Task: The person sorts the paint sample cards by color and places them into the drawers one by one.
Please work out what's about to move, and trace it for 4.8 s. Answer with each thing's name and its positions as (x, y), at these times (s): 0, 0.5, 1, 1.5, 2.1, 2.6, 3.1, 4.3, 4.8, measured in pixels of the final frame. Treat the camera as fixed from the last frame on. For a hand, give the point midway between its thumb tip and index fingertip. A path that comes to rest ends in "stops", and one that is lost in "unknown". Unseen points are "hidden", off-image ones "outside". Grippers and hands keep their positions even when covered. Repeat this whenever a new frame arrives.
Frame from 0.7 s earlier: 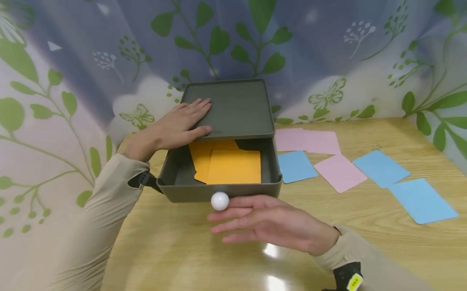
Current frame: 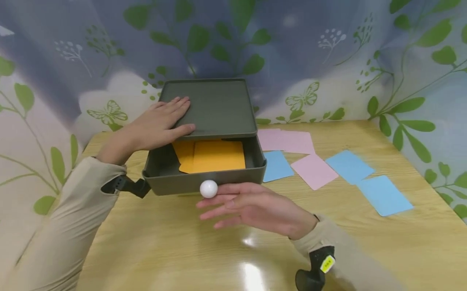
dark green drawer with white knob: (206, 177) (204, 167) (205, 155) (206, 146) stops
white drawer with yellow-green knob: hidden hidden (191, 171) (191, 171) (191, 171) (191, 171) (191, 171) (208, 167) (208, 171)
right hand: (217, 197) (211, 187) (212, 172) (209, 160) (212, 167) (214, 177) (208, 179) (209, 171) (208, 176)

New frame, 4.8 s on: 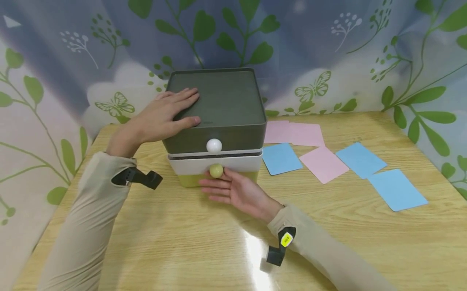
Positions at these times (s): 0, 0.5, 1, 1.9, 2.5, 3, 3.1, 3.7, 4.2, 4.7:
white drawer with yellow-green knob: (215, 165) (215, 170) (214, 177) (216, 187) stops
right hand: (216, 169) (215, 179) (214, 191) (214, 213) (214, 224) stops

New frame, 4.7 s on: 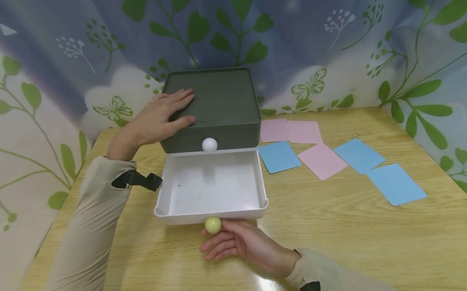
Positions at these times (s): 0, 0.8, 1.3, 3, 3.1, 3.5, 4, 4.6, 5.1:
blue paint sample card: (396, 184) (396, 184) (392, 182) hidden (345, 197) (322, 197) (298, 190) (268, 180) (216, 181)
right hand: (212, 224) (307, 188) (387, 179) unknown

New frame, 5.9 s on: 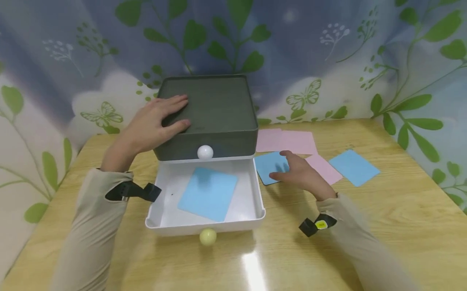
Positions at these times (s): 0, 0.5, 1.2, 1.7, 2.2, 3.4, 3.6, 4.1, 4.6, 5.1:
blue paint sample card: (273, 167) (272, 168) (274, 177) (280, 175) (280, 170) (278, 184) (270, 190) (223, 198) stops
right hand: (273, 163) (268, 175) (277, 174) (282, 164) (292, 161) (294, 171) (283, 177) (271, 183) (299, 168) (316, 164)

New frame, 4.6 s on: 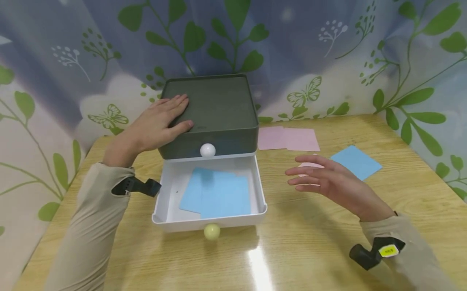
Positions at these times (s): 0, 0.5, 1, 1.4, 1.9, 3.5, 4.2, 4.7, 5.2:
blue paint sample card: (358, 162) (358, 162) (358, 162) (350, 161) (351, 161) (362, 171) (330, 171) (310, 173) (287, 184)
right hand: (299, 164) (316, 161) (326, 161) (341, 163) (351, 165) (361, 163) (336, 164) (320, 165) (303, 169)

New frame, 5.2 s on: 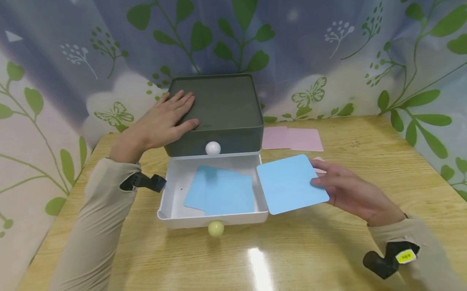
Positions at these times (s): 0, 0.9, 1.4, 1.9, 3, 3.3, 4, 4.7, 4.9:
white drawer with yellow-green knob: (214, 192) (214, 192) (214, 192) (214, 192) (214, 192) (215, 193) (215, 179) (215, 164) (214, 163)
blue paint sample card: (292, 184) (235, 185) (197, 186) (197, 186) (197, 186) (197, 186) (197, 186) hidden hidden
right hand: (307, 169) (255, 174) (233, 172) (240, 188) (223, 240) (221, 239) (217, 205) (216, 178) (216, 182)

